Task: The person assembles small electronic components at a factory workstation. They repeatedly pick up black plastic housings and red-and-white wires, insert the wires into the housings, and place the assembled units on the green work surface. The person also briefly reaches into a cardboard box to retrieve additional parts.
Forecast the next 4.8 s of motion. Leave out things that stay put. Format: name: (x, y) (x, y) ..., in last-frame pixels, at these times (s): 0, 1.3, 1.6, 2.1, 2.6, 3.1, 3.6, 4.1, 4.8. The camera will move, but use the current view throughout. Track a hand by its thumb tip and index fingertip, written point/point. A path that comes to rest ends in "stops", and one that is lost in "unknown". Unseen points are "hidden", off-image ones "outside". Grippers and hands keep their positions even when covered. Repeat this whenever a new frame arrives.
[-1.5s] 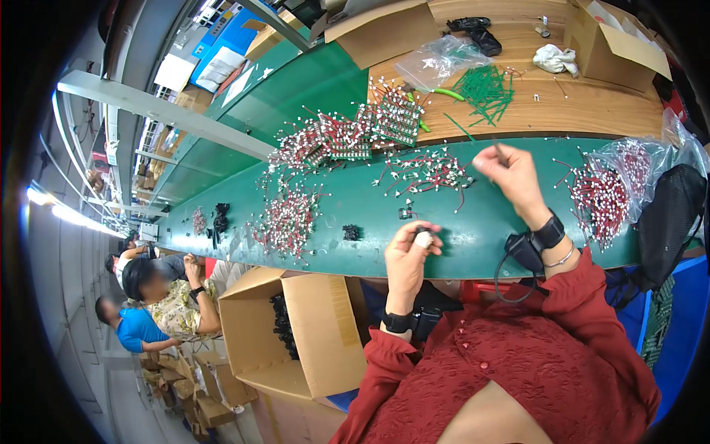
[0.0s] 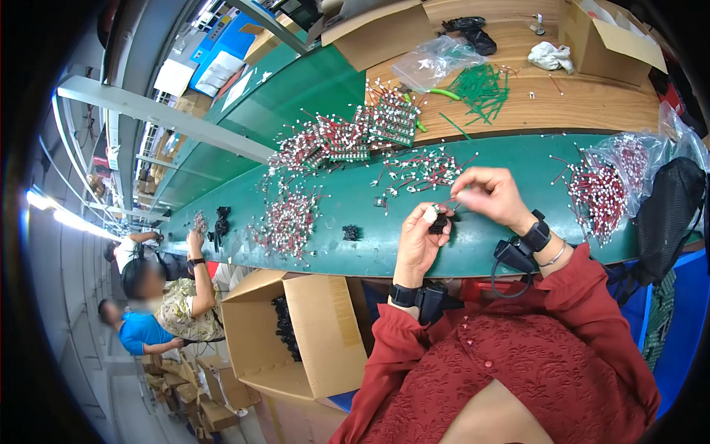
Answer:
metal tweezers: (470, 191) (469, 202) (466, 195) (469, 202) (468, 207) (467, 212) stops
small circuit board with red wire: (454, 203) (444, 212) (444, 211) (442, 215) stops
left hand: (430, 209)/(438, 209) (435, 229)/(426, 204) (429, 224)/(431, 202) (415, 218)/(445, 215) (416, 217)/(446, 212) (416, 218)/(448, 213) (421, 223)/(449, 214) (420, 222)/(449, 218) (428, 221)/(438, 218)
right hand: (463, 196)/(459, 189) (450, 212)/(454, 210) (449, 209)/(453, 208) (450, 212)/(451, 211) (448, 217)/(453, 216) (450, 219)/(451, 215) (451, 221)/(454, 218) stops

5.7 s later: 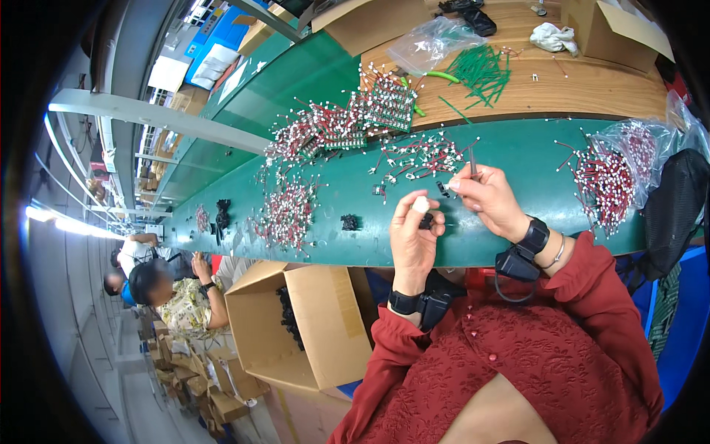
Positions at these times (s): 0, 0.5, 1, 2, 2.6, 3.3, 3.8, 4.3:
metal tweezers: (473, 164) (462, 207) (460, 172) (444, 210) (450, 199) (445, 217) (444, 220) (443, 223)
black plastic housing: (443, 189) (438, 198) (428, 206) (437, 217) (449, 225) (442, 226) (441, 227) (438, 231)
black plastic housing: (426, 221) (433, 226) (423, 227) (413, 229) (425, 233) (414, 235) stops
small circuit board with red wire: (449, 186) (441, 201) (428, 204) (446, 230) (457, 237) (449, 240) (448, 242) (444, 245)
left hand: (420, 203)/(426, 194) (432, 205)/(430, 192) (421, 211)/(420, 199) (431, 221)/(430, 211) (446, 230)/(446, 219) (431, 232)/(432, 221) (431, 234)/(432, 223) (429, 234)/(430, 226)
right hand: (456, 184)/(457, 187) (448, 213)/(444, 203) (461, 175)/(453, 172) (455, 209)/(445, 205) (458, 206)/(451, 199) (457, 216)/(448, 212) (455, 219)/(447, 214) (450, 226)/(443, 220)

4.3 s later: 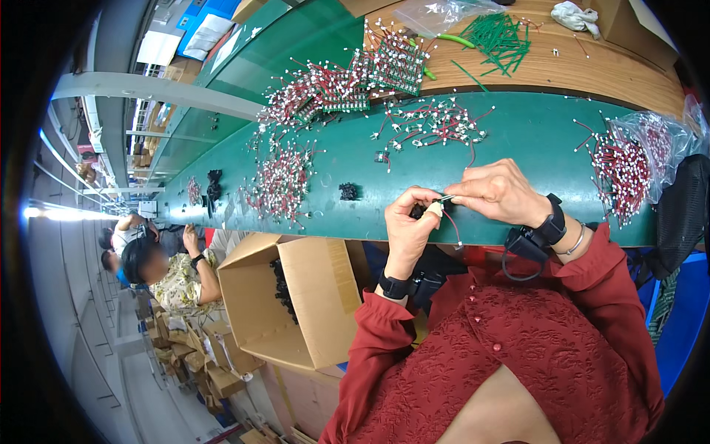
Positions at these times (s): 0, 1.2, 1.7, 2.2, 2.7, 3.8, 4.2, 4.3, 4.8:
black plastic housing: (446, 204) (435, 190) (434, 189) (435, 187) (434, 186) (438, 194) (428, 186) stops
small circuit board with red wire: (451, 220) (438, 200) (439, 200) (439, 197) (436, 195) (441, 205) (432, 201) (434, 200) (431, 191)
left hand: (436, 207)/(437, 199) (424, 193)/(425, 187) (422, 193)/(423, 186) (424, 190)/(424, 183) (421, 190)/(421, 182) (424, 194)/(422, 187) (416, 193)/(415, 183) stops

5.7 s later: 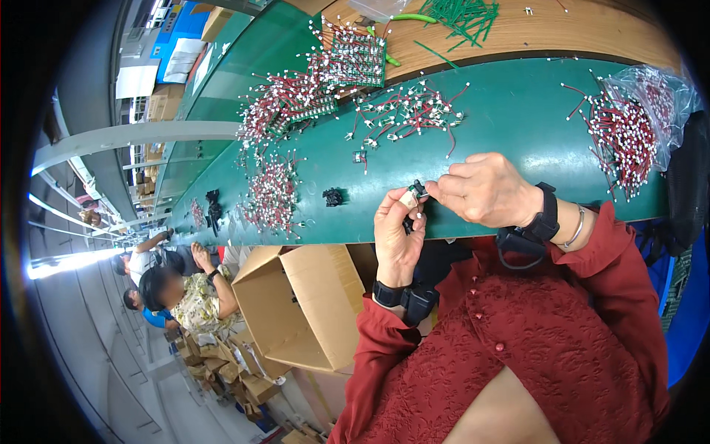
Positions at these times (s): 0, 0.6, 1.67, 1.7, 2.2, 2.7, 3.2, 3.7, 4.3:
metal tweezers: (429, 194) (428, 187) (445, 187) (446, 187) (477, 88) (466, 96) (451, 123) (449, 139) (462, 122)
black plastic housing: (417, 190) (413, 185) (430, 199) (430, 199) (381, 186) (384, 194) stops
black plastic housing: (408, 224) (414, 214) (411, 213) (411, 213) (367, 195) (380, 206) (446, 181) (434, 197) (433, 175)
small circuit board with red wire: (419, 195) (420, 194) (442, 220) (442, 220) (388, 200) (386, 193) stops
small circuit board with red wire: hidden hidden hidden hidden hidden (450, 107) (437, 137) (432, 152) (445, 140)
left hand: (407, 196)/(405, 190) (407, 186)/(401, 179) (428, 201)/(427, 184) (428, 202)/(427, 185) (378, 181)/(371, 167) (368, 178)/(365, 162) (433, 145)/(441, 142) (423, 160)/(436, 161) (411, 176)/(427, 157)
right hand: (452, 199)/(448, 192) (448, 188)/(430, 179) (443, 195)/(445, 186) (442, 197)/(443, 187) (466, 101)/(468, 101) (456, 107)/(460, 109) (437, 132)/(436, 136) (436, 156)/(432, 151) (450, 135)/(446, 133)

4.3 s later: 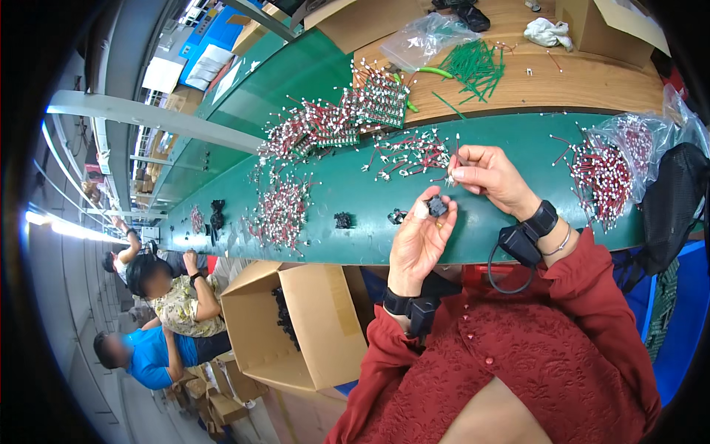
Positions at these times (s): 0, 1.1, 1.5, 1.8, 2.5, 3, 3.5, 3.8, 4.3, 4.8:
metal tweezers: (466, 163) (464, 182) (462, 191) (460, 194) (461, 198) (461, 196) (460, 196) (458, 200) (456, 200) (464, 167)
black plastic housing: (437, 206) (442, 213) (436, 217) (438, 221) (436, 221) (437, 221) (435, 221) (435, 221) (434, 213) (447, 187)
small circuit board with red wire: (450, 176) (444, 196) (442, 207) (442, 211) (441, 211) (441, 211) (440, 210) (438, 211) (434, 207) (450, 180)
left hand: (419, 205)/(433, 192) (433, 223)/(441, 197) (429, 227)/(437, 199) (428, 228)/(442, 200) (425, 227)/(441, 204) (425, 224)/(443, 204) (422, 225)/(443, 205) (423, 224)/(441, 203) (425, 217)/(439, 200) (447, 192)/(450, 180)
right hand: (455, 172)/(452, 171) (448, 194)/(446, 191) (448, 205)/(446, 203) (447, 206)/(445, 204) (447, 211)/(445, 203) (446, 210)/(445, 205) (447, 208)/(444, 202) (447, 210)/(444, 203) (445, 208)/(442, 197) (455, 176)/(453, 178)

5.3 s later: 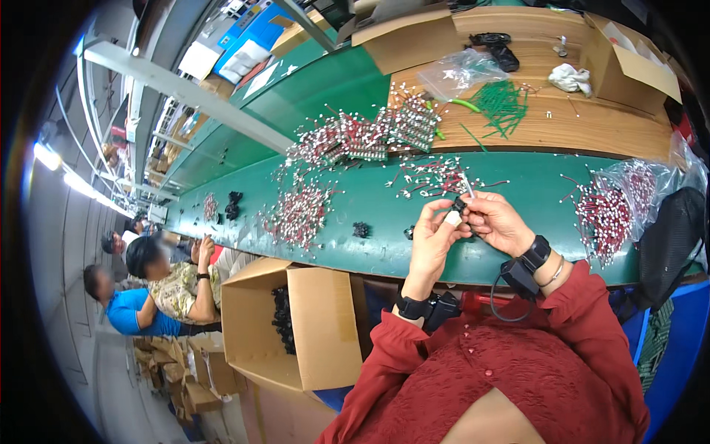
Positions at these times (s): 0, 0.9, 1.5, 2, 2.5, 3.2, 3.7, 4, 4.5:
metal tweezers: (467, 185) (472, 208) (468, 213) (456, 210) (449, 224) (439, 233) (444, 234) (445, 236) (455, 235)
black plastic housing: (458, 206) (455, 209) (455, 223) (434, 223) (439, 233) (440, 240) stops
small circuit board with red wire: (461, 201) (457, 210) (461, 228) (436, 226) (441, 245) (443, 253) stops
left hand: (455, 215)/(451, 202) (446, 212)/(448, 202) (450, 222)/(450, 212) (428, 227)/(426, 218) (430, 235)/(431, 225) (432, 240)/(432, 231) stops
right hand: (469, 200)/(462, 200) (469, 212)/(461, 201) (458, 219)/(464, 222) (460, 219)/(456, 202) (455, 232)/(453, 216) (460, 236)/(451, 228) (461, 236)/(454, 228) (457, 240)/(453, 235) (453, 240)/(448, 235)

